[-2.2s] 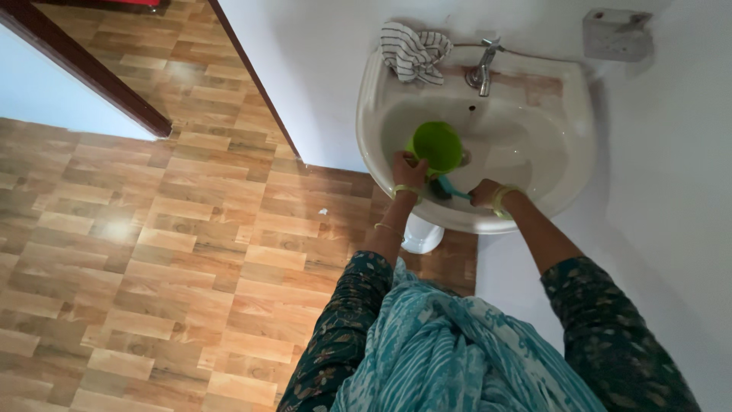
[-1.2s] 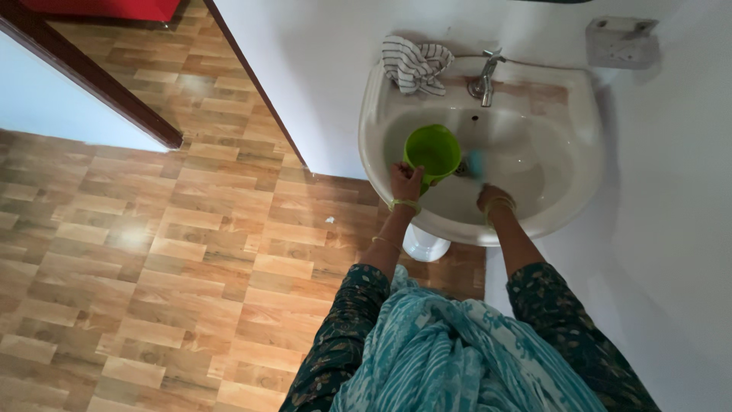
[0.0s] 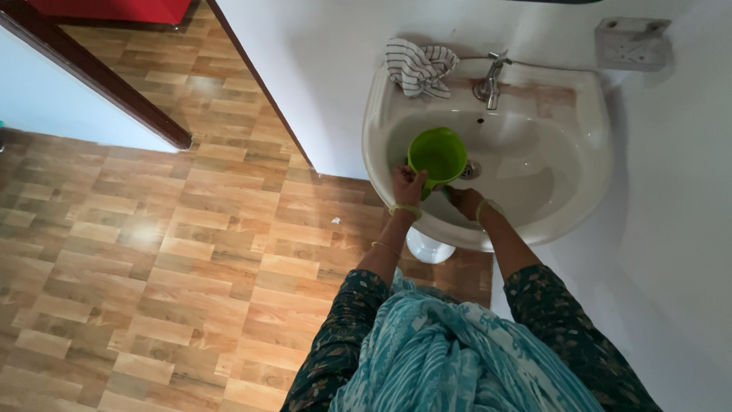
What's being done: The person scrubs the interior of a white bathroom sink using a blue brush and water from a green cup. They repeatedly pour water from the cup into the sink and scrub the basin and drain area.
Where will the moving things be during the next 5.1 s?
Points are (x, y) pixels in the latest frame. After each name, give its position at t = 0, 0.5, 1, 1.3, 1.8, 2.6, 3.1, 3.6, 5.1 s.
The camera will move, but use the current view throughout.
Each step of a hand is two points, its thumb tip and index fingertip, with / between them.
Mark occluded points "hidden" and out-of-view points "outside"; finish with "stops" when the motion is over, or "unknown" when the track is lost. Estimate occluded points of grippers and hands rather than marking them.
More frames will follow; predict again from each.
blue scrub brush: (443, 189) (484, 166) (475, 169) (491, 166) (468, 182) (474, 178) (458, 190) (485, 171) (477, 175)
right hand: (462, 201)/(450, 185) (474, 194)/(476, 188) (472, 203)/(478, 183) (477, 199)/(484, 183) (467, 193)/(468, 183) (478, 197)/(482, 191) (478, 197)/(478, 198) (491, 197)/(492, 191) (483, 193)/(485, 187)

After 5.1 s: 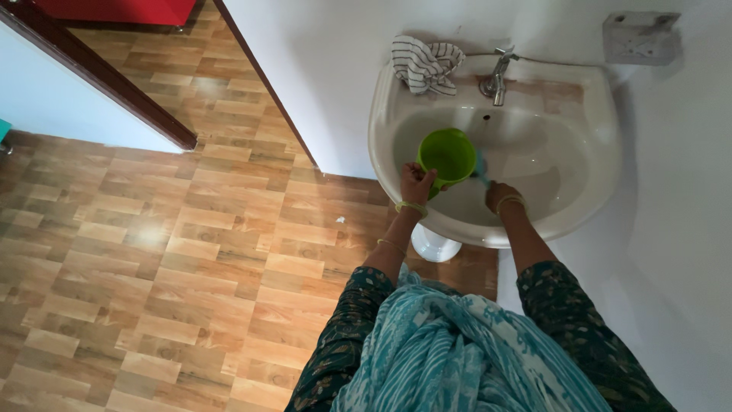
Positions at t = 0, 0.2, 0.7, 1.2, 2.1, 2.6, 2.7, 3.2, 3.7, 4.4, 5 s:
green plastic cup: (446, 156) (447, 156) (447, 155) (447, 155) (445, 155) (445, 156) (445, 155) (445, 155) (444, 156) (433, 152) (389, 156)
blue scrub brush: (482, 172) (477, 180) (466, 186) (472, 183) (508, 162) (501, 164) (475, 180) (456, 189) (459, 188) (446, 188) (459, 165)
left hand: (434, 168)/(421, 167) (435, 169)/(422, 167) (434, 167)/(421, 165) (435, 166)/(422, 163) (433, 168)/(421, 166) (434, 168)/(421, 166) (433, 168)/(420, 165) (432, 168)/(420, 165) (433, 168)/(419, 164) (421, 166)/(408, 164) (374, 169)/(362, 170)
right hand: (488, 189)/(490, 184) (486, 190)/(485, 183) (481, 199)/(479, 191) (482, 196)/(486, 191) (496, 189)/(504, 183) (496, 189)/(502, 184) (483, 194)/(486, 188) (472, 198)/(471, 193) (469, 197)/(468, 189) (462, 193)/(457, 187) (463, 181)/(461, 176)

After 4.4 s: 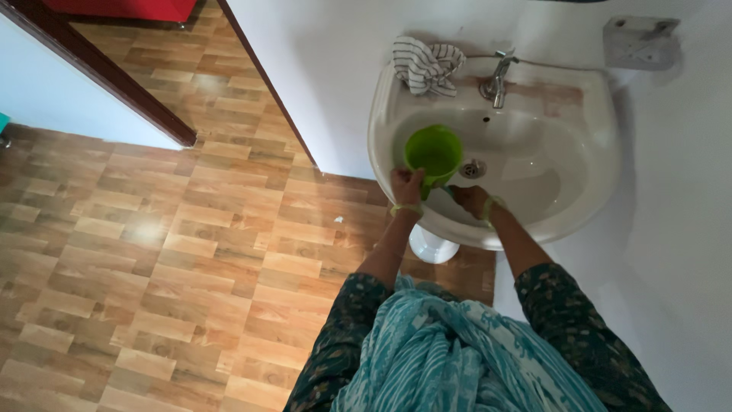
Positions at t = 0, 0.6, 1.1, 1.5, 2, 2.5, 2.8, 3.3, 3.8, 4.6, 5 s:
green plastic cup: (433, 153) (390, 156) (372, 160) (371, 160) (374, 160) (363, 162) stops
blue scrub brush: (446, 189) (459, 166) (434, 175) (430, 176) (420, 177) (441, 172) (432, 174) (417, 173) (404, 175) (412, 190) (409, 183)
left hand: (422, 166)/(409, 164) (375, 168)/(362, 169) (351, 162)/(338, 164) (359, 135)/(349, 127) (370, 128)/(364, 129) (341, 157)/(329, 151) (338, 168)/(332, 161) stops
right hand: (461, 194)/(456, 188) (463, 182)/(461, 178) (454, 187)/(448, 182) (438, 190)/(437, 185) (434, 197)/(430, 190) (440, 195)/(439, 187) (442, 194)/(440, 188) (426, 190)/(424, 184) (427, 192)/(420, 188) (444, 203)/(437, 200) (439, 201)/(432, 196)

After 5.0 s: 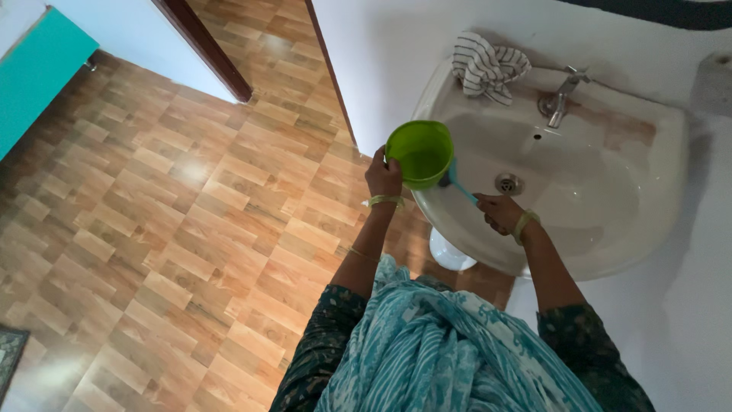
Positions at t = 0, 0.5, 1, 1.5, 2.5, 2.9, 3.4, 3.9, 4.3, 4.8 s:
blue scrub brush: (456, 183) (472, 170) (478, 167) (458, 168) (479, 171) (476, 168) (458, 173) (454, 178) (455, 183) (456, 188)
right hand: (484, 207)/(477, 201) (473, 187)/(472, 180) (481, 186)/(479, 182) (471, 188)/(467, 184) (480, 191)/(479, 186) (470, 182)/(468, 183) (463, 187)/(462, 182) (467, 186)/(459, 181) (471, 195)/(463, 189) (476, 202)/(472, 197)

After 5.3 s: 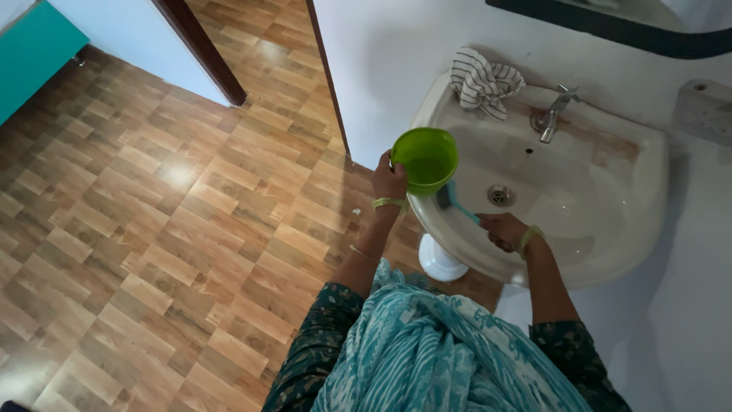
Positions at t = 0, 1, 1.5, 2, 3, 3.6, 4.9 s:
green plastic cup: (424, 160) (422, 161) (422, 162) (421, 160) (422, 160) (423, 158) (397, 206)
blue scrub brush: (456, 204) (458, 174) (457, 167) (456, 170) (466, 203) (452, 198) (477, 227)
left hand: (398, 160)/(393, 148) (396, 163)/(392, 152) (394, 163)/(390, 152) (396, 161)/(391, 150) (396, 159)/(392, 148) (396, 160)/(392, 149) (372, 211)/(368, 196)
right hand: (481, 222)/(475, 218) (468, 194)/(461, 194) (464, 184)/(457, 177) (462, 190)/(459, 182) (486, 220)/(481, 216) (483, 221)/(475, 213) (507, 248)/(497, 239)

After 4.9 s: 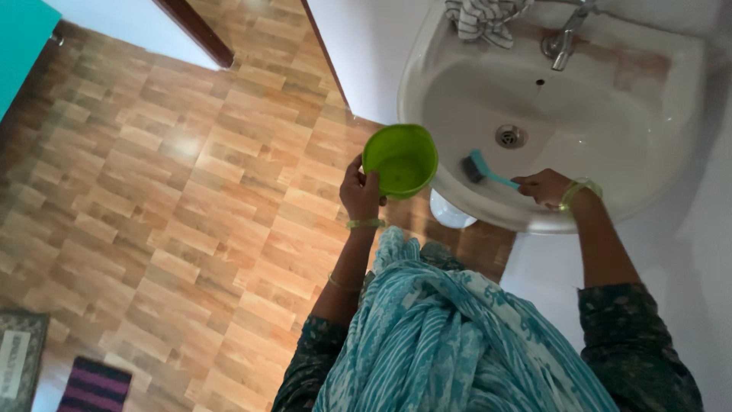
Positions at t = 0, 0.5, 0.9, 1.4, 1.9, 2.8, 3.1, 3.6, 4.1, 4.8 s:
green plastic cup: (399, 161) (402, 194) (397, 178) (423, 128) (459, 106) (467, 103) (468, 108) (458, 111) (462, 116) (460, 119)
blue scrub brush: (487, 173) (472, 166) (466, 163) (481, 156) (481, 148) (499, 155) (496, 155) (543, 166) (542, 156) (519, 141)
left hand: (373, 170)/(367, 154) (379, 203)/(369, 187) (376, 189)/(362, 174) (404, 141)/(389, 129) (445, 120)/(427, 110) (447, 118)/(430, 114) (448, 126)/(431, 119) (435, 128)/(420, 122) (438, 135)/(424, 126) (437, 135)/(423, 127)
right hand: (521, 191)/(509, 182) (524, 182)/(510, 174) (512, 178)/(499, 171) (501, 170)/(495, 162) (499, 162)/(492, 156) (530, 164)/(522, 161) (541, 156)/(531, 154) (575, 163)/(573, 166) (556, 162)/(567, 156) (541, 159)/(546, 160)

